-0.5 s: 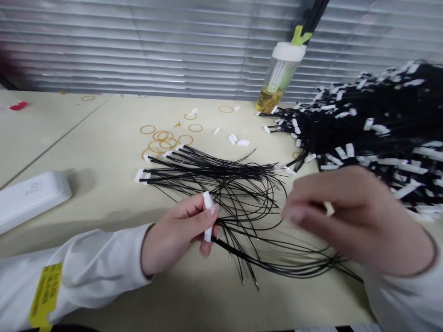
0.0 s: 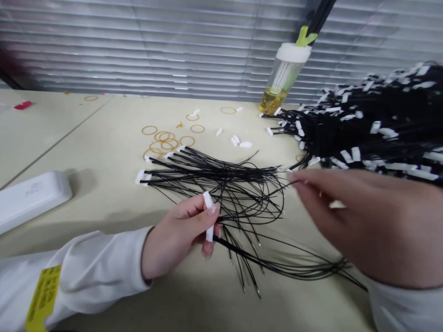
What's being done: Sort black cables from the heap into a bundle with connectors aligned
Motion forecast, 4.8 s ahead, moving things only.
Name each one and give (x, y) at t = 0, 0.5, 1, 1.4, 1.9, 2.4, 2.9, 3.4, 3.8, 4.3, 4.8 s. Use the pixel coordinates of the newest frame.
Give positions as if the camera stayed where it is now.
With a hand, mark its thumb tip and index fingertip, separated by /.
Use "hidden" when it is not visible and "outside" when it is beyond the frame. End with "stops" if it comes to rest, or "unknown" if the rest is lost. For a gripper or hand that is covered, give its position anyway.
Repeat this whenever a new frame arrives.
black wire harness with white connectors: (246, 226) (247, 230) (246, 242) (245, 241) (244, 241) (244, 241) (242, 240) (243, 252) (243, 261) (236, 231) (244, 229)
left hand: (224, 207)/(215, 222) (230, 220)/(219, 233) (231, 229)/(217, 243) (231, 231)/(218, 244) (232, 228)/(220, 243) (232, 231)/(220, 247) (232, 227)/(219, 243) (233, 233)/(215, 248) (232, 240)/(215, 254) (220, 207)/(212, 220) (226, 216)/(214, 232)
right hand: (304, 201)/(290, 195) (368, 165)/(366, 117) (264, 207)/(266, 218) (260, 208)/(259, 215) (261, 210)/(257, 213) (261, 211)/(255, 212) (260, 215)/(254, 216) (253, 218)/(252, 225) (242, 219)/(241, 228) (251, 226)/(266, 234) unknown

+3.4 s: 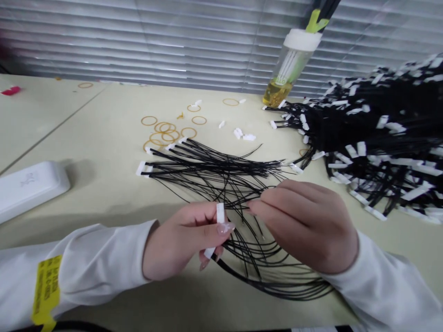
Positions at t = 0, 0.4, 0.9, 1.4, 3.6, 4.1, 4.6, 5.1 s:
black wire harness with white connectors: (249, 244) (249, 254) (241, 224) (250, 222) (255, 190) (253, 187) (255, 213) (249, 220)
left hand: (240, 226)/(220, 241) (238, 233)/(220, 247) (225, 200)/(217, 213) (231, 209)/(219, 225) (220, 208)/(217, 218) (219, 197)/(216, 210) (230, 213)/(222, 223) (218, 201)/(221, 217)
right hand: (259, 211)/(258, 218) (249, 212)/(246, 222) (256, 219)/(271, 228) unknown

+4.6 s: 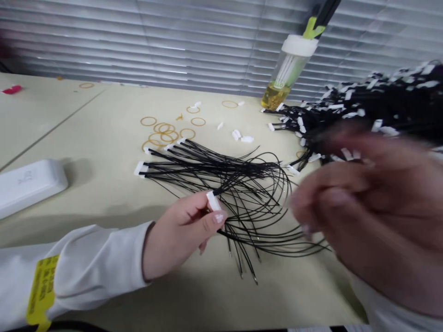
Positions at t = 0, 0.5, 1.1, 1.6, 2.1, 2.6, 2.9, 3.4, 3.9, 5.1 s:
black wire harness with white connectors: (249, 212) (245, 219) (245, 226) (242, 238) (245, 222) (233, 203) (232, 202) (238, 206) (240, 206) (241, 235)
left hand: (226, 213)/(218, 222) (214, 201)/(218, 217) (219, 202)/(219, 221) (222, 208)/(218, 227) (216, 197)/(215, 212) (209, 190)/(211, 206) (210, 190)/(213, 207) (208, 189)/(210, 201) (211, 191)/(214, 206) (221, 211)/(215, 233)
right hand: (316, 179)/(298, 146) (260, 206)/(255, 214) (258, 207)/(251, 213) (253, 208)/(243, 220) (271, 186)/(264, 182) (234, 227)/(241, 239) (234, 225)/(240, 237) (298, 182)/(296, 174) (301, 175)/(293, 154) (246, 211)/(248, 225)

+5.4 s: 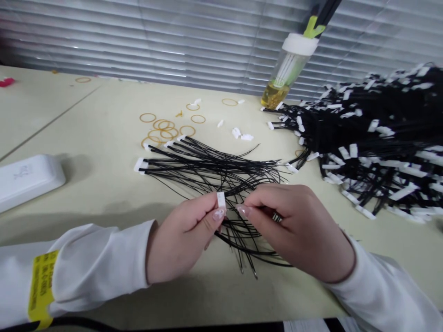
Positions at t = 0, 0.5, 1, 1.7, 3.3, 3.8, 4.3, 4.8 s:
black wire harness with white connectors: (242, 231) (244, 234) (244, 227) (245, 190) (243, 198) (239, 218) (239, 220) (241, 226)
left hand: (225, 208)/(219, 230) (225, 211)/(219, 232) (221, 201)/(217, 221) (210, 186)/(212, 197) (211, 182)/(209, 195) (213, 191)/(214, 206) (216, 198)/(215, 213) (224, 199)/(218, 218)
right hand: (250, 207)/(251, 221) (247, 207)/(250, 222) (247, 200)/(248, 209) (233, 224)/(262, 237) (317, 184)/(310, 141) (247, 197)/(250, 211) (245, 201)/(239, 206) (255, 219)/(246, 214)

